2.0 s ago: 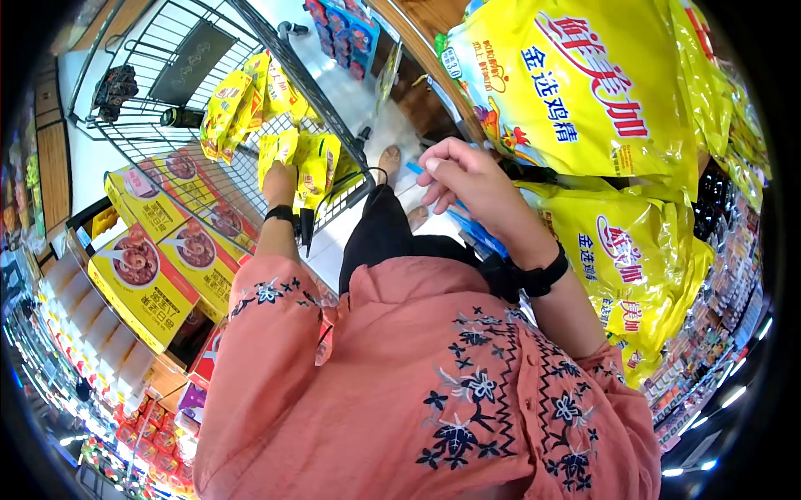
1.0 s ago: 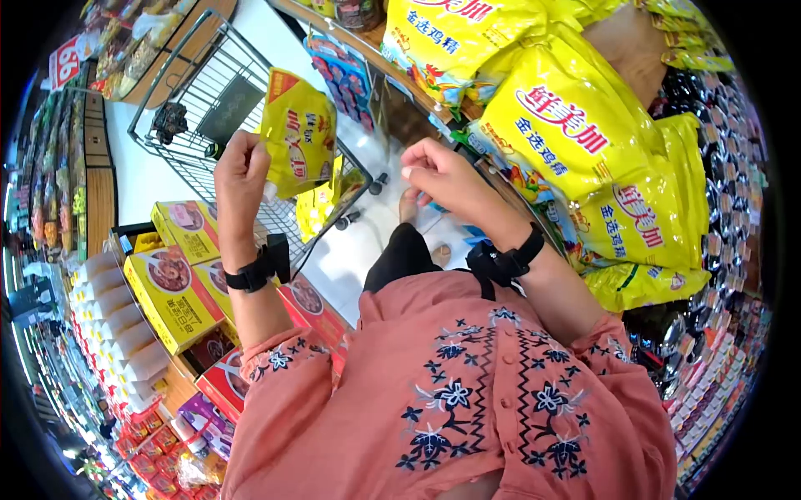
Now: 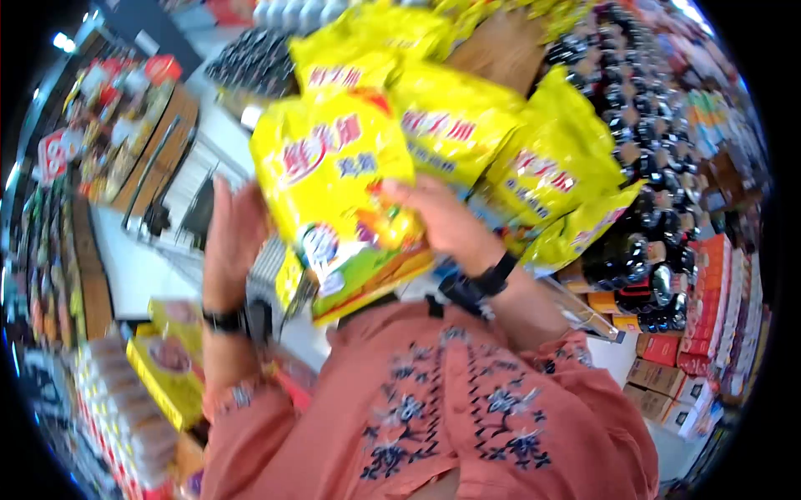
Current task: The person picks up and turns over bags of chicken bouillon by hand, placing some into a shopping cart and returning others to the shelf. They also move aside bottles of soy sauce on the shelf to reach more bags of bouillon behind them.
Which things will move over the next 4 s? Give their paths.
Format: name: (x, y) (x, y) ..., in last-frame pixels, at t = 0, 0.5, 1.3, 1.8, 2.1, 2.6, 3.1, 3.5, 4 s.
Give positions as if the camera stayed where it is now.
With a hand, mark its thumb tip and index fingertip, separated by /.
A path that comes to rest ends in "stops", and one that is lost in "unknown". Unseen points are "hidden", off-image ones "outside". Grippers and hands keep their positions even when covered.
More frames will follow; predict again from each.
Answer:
yellow spouted chicken bouillon bag: (340, 200) (358, 203) (356, 244) (356, 208) (365, 200) (387, 185) (434, 91) (561, 4) (582, 37)
left hand: (219, 174)/(278, 165) (313, 235)/(315, 215) (309, 253)/(316, 241) (318, 253)/(322, 230) (329, 243)/(332, 218) (342, 224)/(344, 197) (349, 107)/(353, 89) (337, 75)/(345, 64) (330, 86)/(336, 77)
right hand: (386, 186)/(367, 179) (398, 206)/(367, 190) (387, 237)/(363, 234) (388, 239)/(369, 224) (398, 230)/(381, 213) (419, 204)/(403, 199) (469, 87)/(455, 102) outside (560, 27)/(563, 31)

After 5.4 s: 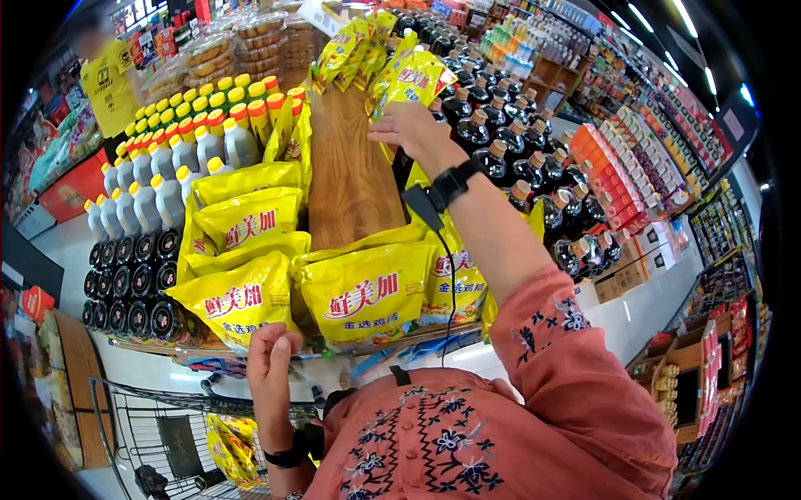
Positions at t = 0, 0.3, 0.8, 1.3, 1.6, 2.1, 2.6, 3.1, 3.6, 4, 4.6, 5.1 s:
yellow spouted chicken bouillon bag: hidden hidden (295, 447) (295, 447) (295, 447) (288, 449) (263, 475) outside (275, 497) (280, 465) (282, 475) (262, 461)
left hand: (281, 339)/(283, 329) (278, 352)/(288, 353) (348, 414)/(349, 415) (293, 462)/(295, 463) (299, 447)/(298, 449) (303, 443)/(304, 445) (264, 487)/(261, 486) outside outside/(196, 496) outside/(276, 489) outside/(285, 486) (267, 490)/(270, 474)
right hand: (384, 106)/(379, 104) (333, 240)/(320, 252) (363, 403)/(353, 404) (350, 419)/(346, 420) (330, 425)/(330, 426) (311, 430)/(311, 431) (297, 453)/(293, 447) (275, 484)/(230, 465) (281, 489)/(274, 487) (277, 450)/(269, 449) (295, 475)/(287, 471) (280, 476)/(268, 460)

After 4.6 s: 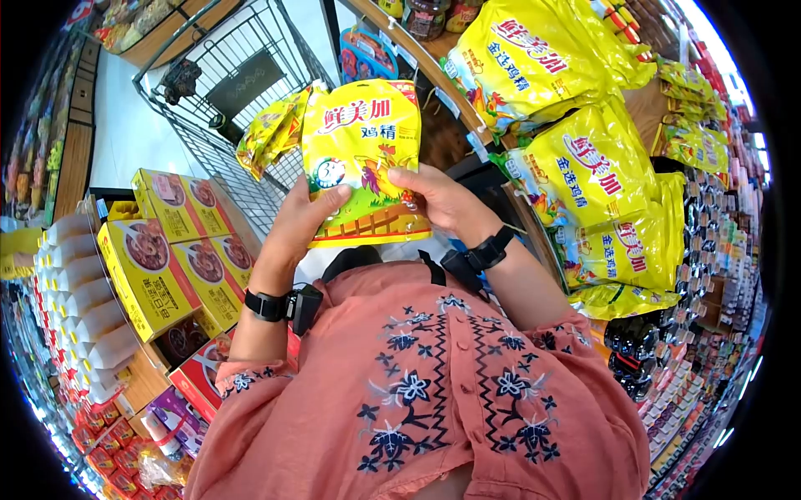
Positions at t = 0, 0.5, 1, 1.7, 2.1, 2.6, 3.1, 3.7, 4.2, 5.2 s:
yellow spouted chicken bouillon bag: (365, 160) (380, 127) (310, 77) (299, 78) (300, 75) (325, 69) (319, 67) (329, 68) (343, 70) (545, 101)
left hand: (347, 186)/(343, 173) (343, 147)/(350, 149) (319, 104)/(377, 106) (307, 94)/(373, 95) (303, 90)/(376, 94) (324, 83)/(397, 94) (315, 79)/(384, 84) (290, 97)/(290, 82) (295, 109)/(293, 82) (507, 131)/(497, 84)
right hand: (392, 170)/(373, 164) (394, 149)/(389, 133) (315, 223)/(293, 172) (306, 209)/(285, 174) (309, 199)/(289, 172) (329, 187)/(309, 160) (332, 160)/(318, 147) (359, 94)/(354, 94) (386, 101)/(374, 100) (560, 157)/(546, 137)

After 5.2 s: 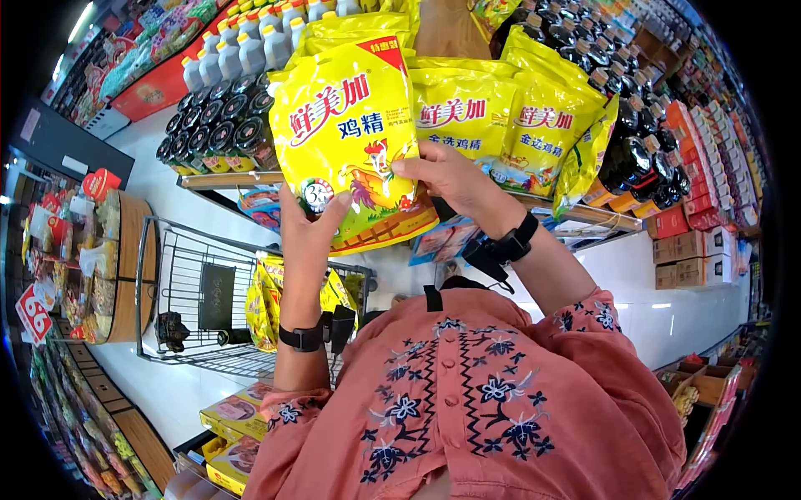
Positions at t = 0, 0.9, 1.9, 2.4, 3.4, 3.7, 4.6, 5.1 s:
yellow spouted chicken bouillon bag: (350, 144) (351, 136) (383, 94) outside (518, 26) (520, 25) (515, 10) (515, 10)
left hand: (347, 195)/(318, 171) (381, 157)/(375, 122) (336, 141)/(325, 117) (343, 120)/(327, 101) (354, 155)/(350, 146) (356, 165)/(351, 155) (251, 338)/(259, 336) (266, 325)/(264, 330)
right hand: (395, 163)/(382, 158) (406, 158)/(390, 154) (425, 101)/(406, 108) outside (523, 34)/(525, 45) (524, 33)/(528, 45) (330, 218)/(332, 226) (334, 256)/(338, 262)

